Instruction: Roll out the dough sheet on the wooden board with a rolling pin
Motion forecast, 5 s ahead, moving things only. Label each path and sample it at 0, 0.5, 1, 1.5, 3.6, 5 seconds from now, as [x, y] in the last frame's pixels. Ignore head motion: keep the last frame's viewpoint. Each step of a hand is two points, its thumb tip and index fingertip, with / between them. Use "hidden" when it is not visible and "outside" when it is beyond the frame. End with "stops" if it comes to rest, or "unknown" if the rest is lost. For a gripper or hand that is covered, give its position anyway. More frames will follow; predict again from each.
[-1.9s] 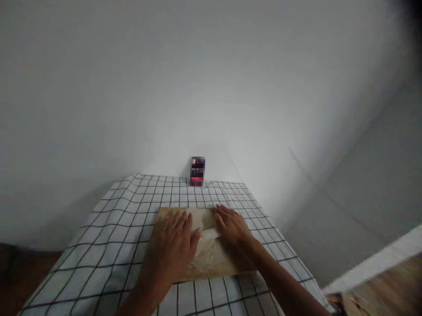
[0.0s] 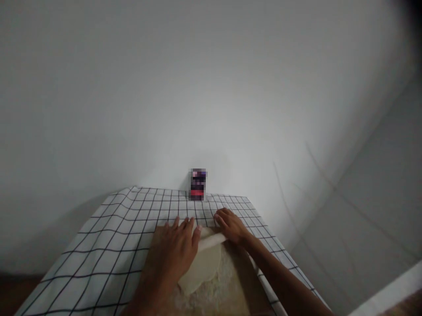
wooden rolling pin: [207, 242] [196, 234] [204, 245] [201, 238] [202, 232] [199, 228]
left hand: [199, 231]/[196, 222] [189, 215]/[185, 222] [191, 231]/[191, 224] [193, 229]/[189, 226] [189, 224]/[186, 220] [193, 207]/[189, 208]
right hand: [216, 216]/[215, 222] [202, 212]/[201, 211] [220, 236]/[215, 231] [208, 213]/[212, 225] [214, 216]/[214, 223] [210, 210]/[212, 216]

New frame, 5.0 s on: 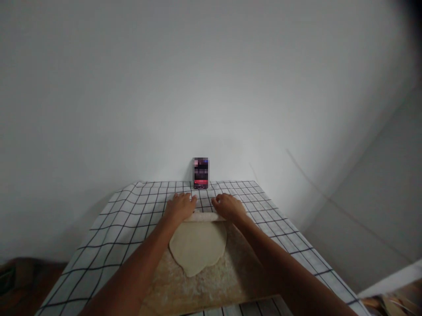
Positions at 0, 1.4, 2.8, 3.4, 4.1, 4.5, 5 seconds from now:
wooden rolling pin: [204, 217] [241, 199] [241, 200] [213, 270] [209, 244] [210, 249] [211, 268]
left hand: [196, 197]/[193, 198] [208, 211]/[196, 216] [191, 236]/[182, 244] [197, 248]/[201, 240] [189, 225]/[189, 217] [191, 227]/[193, 218] [188, 253]/[194, 231]
right hand: [214, 199]/[217, 204] [251, 208]/[250, 222] [253, 211]/[252, 224] [230, 274]/[250, 273] [218, 219]/[215, 222] [224, 228]/[217, 220] [234, 262]/[227, 235]

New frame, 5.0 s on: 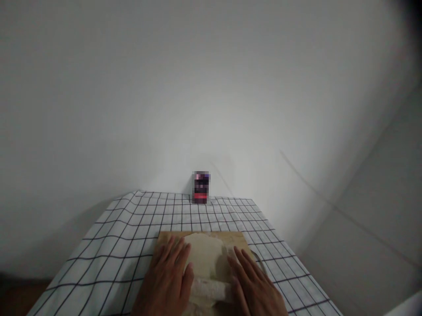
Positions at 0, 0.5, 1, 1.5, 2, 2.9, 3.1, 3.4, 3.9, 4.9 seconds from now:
wooden rolling pin: [210, 290] [204, 257] [202, 254] [208, 271] [209, 290] [203, 253] [204, 257] [205, 273] [203, 281] [209, 250]
left hand: [187, 271]/[194, 247] [184, 235]/[186, 231] [183, 227]/[185, 233] [190, 250]/[191, 240] [190, 283]/[188, 256] [184, 228]/[185, 234] [185, 234]/[189, 233] [185, 256]/[191, 242] [188, 269]/[190, 246] [197, 235]/[191, 222]
right hand: [233, 284]/[227, 253] [208, 224]/[207, 219] [211, 220]/[208, 211] [227, 254]/[221, 235] [227, 281]/[223, 257] [215, 225]/[215, 233] [218, 236]/[215, 238] [220, 265]/[217, 250] [219, 281]/[218, 261] [214, 227]/[211, 228]

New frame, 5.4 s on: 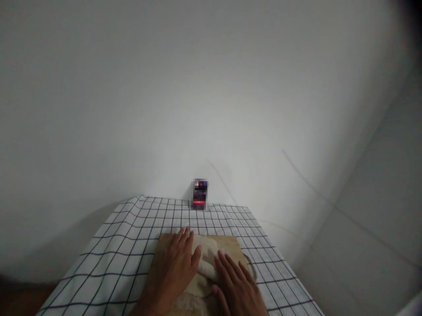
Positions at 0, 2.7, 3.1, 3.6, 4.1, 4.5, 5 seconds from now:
wooden rolling pin: [206, 269] [200, 239] [201, 248] [203, 282] [200, 271] [195, 246] [197, 265]
left hand: [198, 249]/[195, 235] [194, 218]/[191, 217] [191, 234]/[191, 225] [183, 280]/[191, 265] [186, 272]/[190, 254] [178, 234]/[181, 229] [183, 250]/[186, 237]
right hand: [213, 286]/[212, 259] [208, 216]/[208, 215] [214, 237]/[211, 231] unknown

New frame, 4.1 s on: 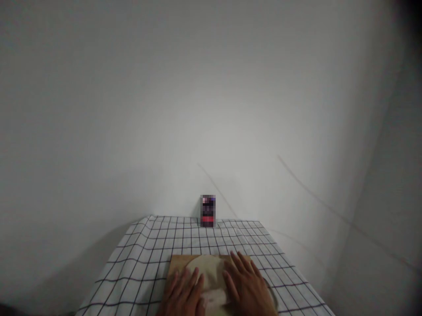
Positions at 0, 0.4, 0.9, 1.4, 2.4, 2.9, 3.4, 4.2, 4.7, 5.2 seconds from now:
wooden rolling pin: [215, 298] [207, 263] [209, 286] [207, 303] [209, 256] [213, 295] outside [218, 261] [224, 297] [220, 271]
left hand: [200, 299]/[204, 278] [189, 256]/[193, 250] [196, 274]/[198, 259] [196, 284]/[199, 265] [193, 247]/[194, 249] [194, 279]/[198, 265] [200, 310]/[203, 287] [204, 249]/[201, 244] [203, 282]/[206, 262] [205, 257]/[205, 253]
right hand: [225, 278]/[222, 263] [209, 234]/[211, 240] [226, 288]/[225, 272] [223, 287]/[222, 267] [217, 245]/[217, 249] [225, 291]/[224, 274] outside/[229, 294] [223, 242]/[222, 248] [231, 311]/[230, 285] [227, 256]/[226, 263]

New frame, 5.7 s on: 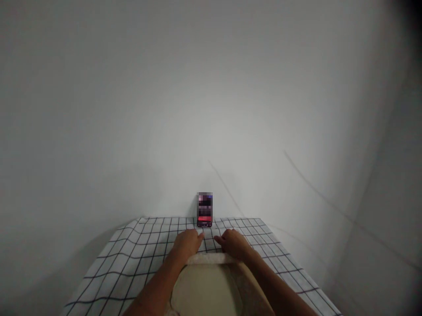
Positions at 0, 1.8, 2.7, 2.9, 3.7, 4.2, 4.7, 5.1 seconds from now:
wooden rolling pin: [210, 259] [218, 278] [232, 256] stops
pale dough sheet: [206, 289] [206, 289] [204, 289] [208, 278] [208, 302] [229, 254] outside [223, 313]
left hand: [203, 232]/[197, 241] [194, 238]/[195, 248] [206, 268]/[201, 271] [204, 250]/[200, 258] [200, 289]/[198, 287] [217, 261]/[225, 256] outside/[231, 285] [235, 310]/[227, 271]
right hand: [216, 235]/[223, 249] [234, 281]/[229, 272] [220, 274]/[215, 255] [227, 291]/[214, 279] unknown

